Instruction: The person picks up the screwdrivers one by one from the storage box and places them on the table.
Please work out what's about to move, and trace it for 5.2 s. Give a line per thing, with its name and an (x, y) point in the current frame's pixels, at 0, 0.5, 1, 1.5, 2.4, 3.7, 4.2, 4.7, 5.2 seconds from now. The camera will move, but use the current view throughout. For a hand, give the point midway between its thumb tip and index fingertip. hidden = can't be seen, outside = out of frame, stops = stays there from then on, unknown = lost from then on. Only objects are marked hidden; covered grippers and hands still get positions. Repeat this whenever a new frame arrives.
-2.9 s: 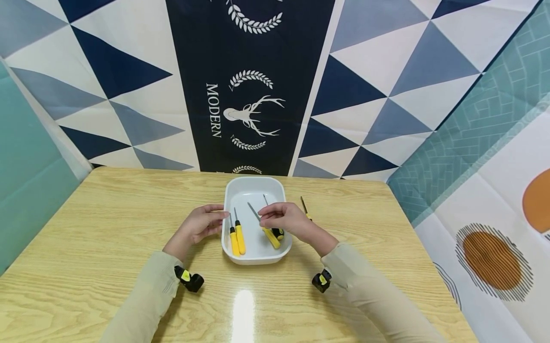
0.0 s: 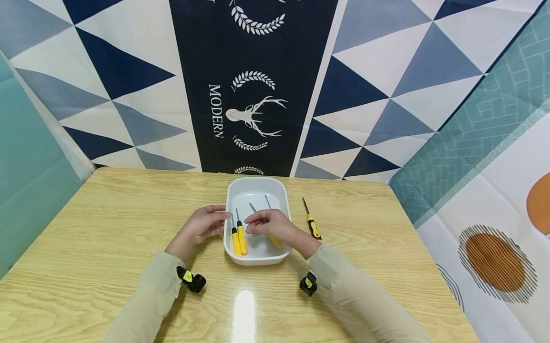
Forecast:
right hand: (256, 226) (252, 229) (251, 230) (251, 230) (251, 231) (249, 234) stops

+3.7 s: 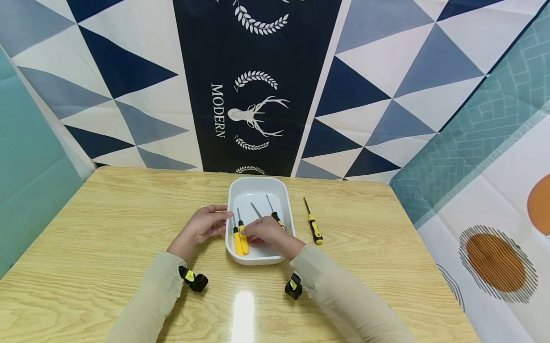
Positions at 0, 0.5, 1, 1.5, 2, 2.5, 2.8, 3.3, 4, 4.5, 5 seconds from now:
yellow screwdriver with black collar: (242, 231) (242, 231) (242, 230) (242, 230) (243, 230) (244, 228) (246, 225) (250, 222) (251, 222) (252, 219) (255, 217)
right hand: (251, 233) (251, 234) (250, 236) (251, 237) (252, 237) (254, 235) (255, 233) (258, 229) (259, 228) (260, 226) (263, 223)

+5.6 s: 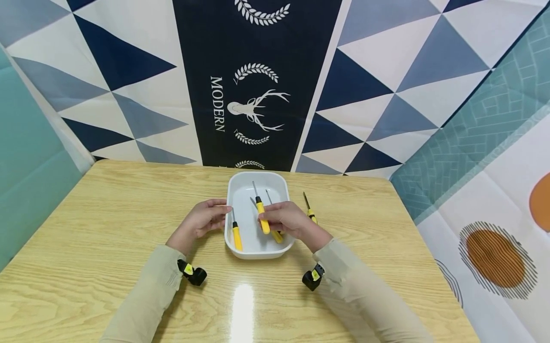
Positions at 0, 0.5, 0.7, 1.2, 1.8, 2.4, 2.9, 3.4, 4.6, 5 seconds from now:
yellow screwdriver with black collar: (260, 207) (265, 201) (267, 200) (270, 199) (278, 197) (283, 198) (289, 197) (293, 198) (304, 199) (305, 200)
right hand: (268, 214) (273, 208) (275, 207) (278, 206) (285, 203) (290, 203) (296, 204) (300, 203) (313, 205) (314, 205)

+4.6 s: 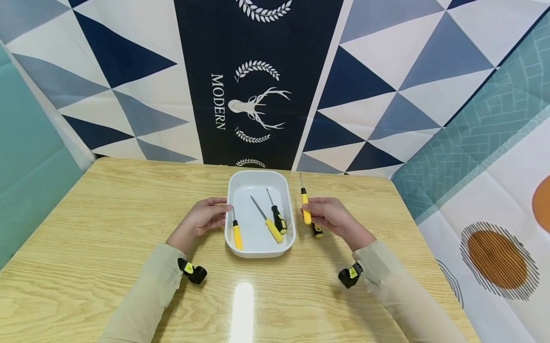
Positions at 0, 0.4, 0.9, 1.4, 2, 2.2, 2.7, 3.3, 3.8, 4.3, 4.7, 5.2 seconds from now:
yellow screwdriver with black collar: (304, 198) (306, 199) (309, 200) (313, 201) (317, 203) (318, 204) (319, 205) (325, 209) (324, 212) stops
right hand: (314, 204) (315, 204) (318, 205) (323, 206) (326, 208) (327, 209) (329, 210) (335, 213) (333, 215) stops

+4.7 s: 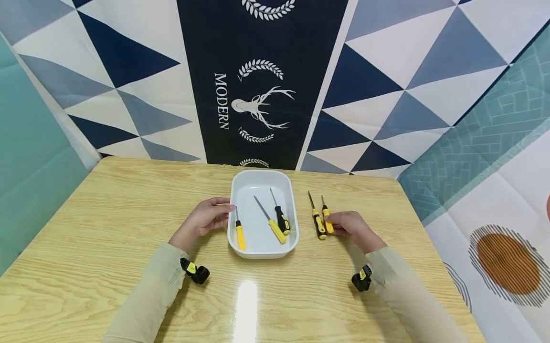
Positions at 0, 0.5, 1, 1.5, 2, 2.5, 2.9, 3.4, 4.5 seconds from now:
right hand: (334, 216) (334, 219) (334, 221) (337, 220) (339, 218) (342, 210) (343, 205) (340, 197) (323, 201)

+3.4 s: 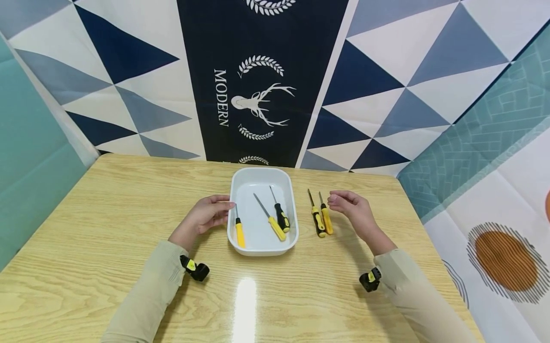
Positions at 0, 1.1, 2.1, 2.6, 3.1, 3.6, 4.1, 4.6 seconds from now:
right hand: (340, 195) (323, 199) (305, 203) (297, 205) (287, 206) (281, 208) (278, 207) (272, 209)

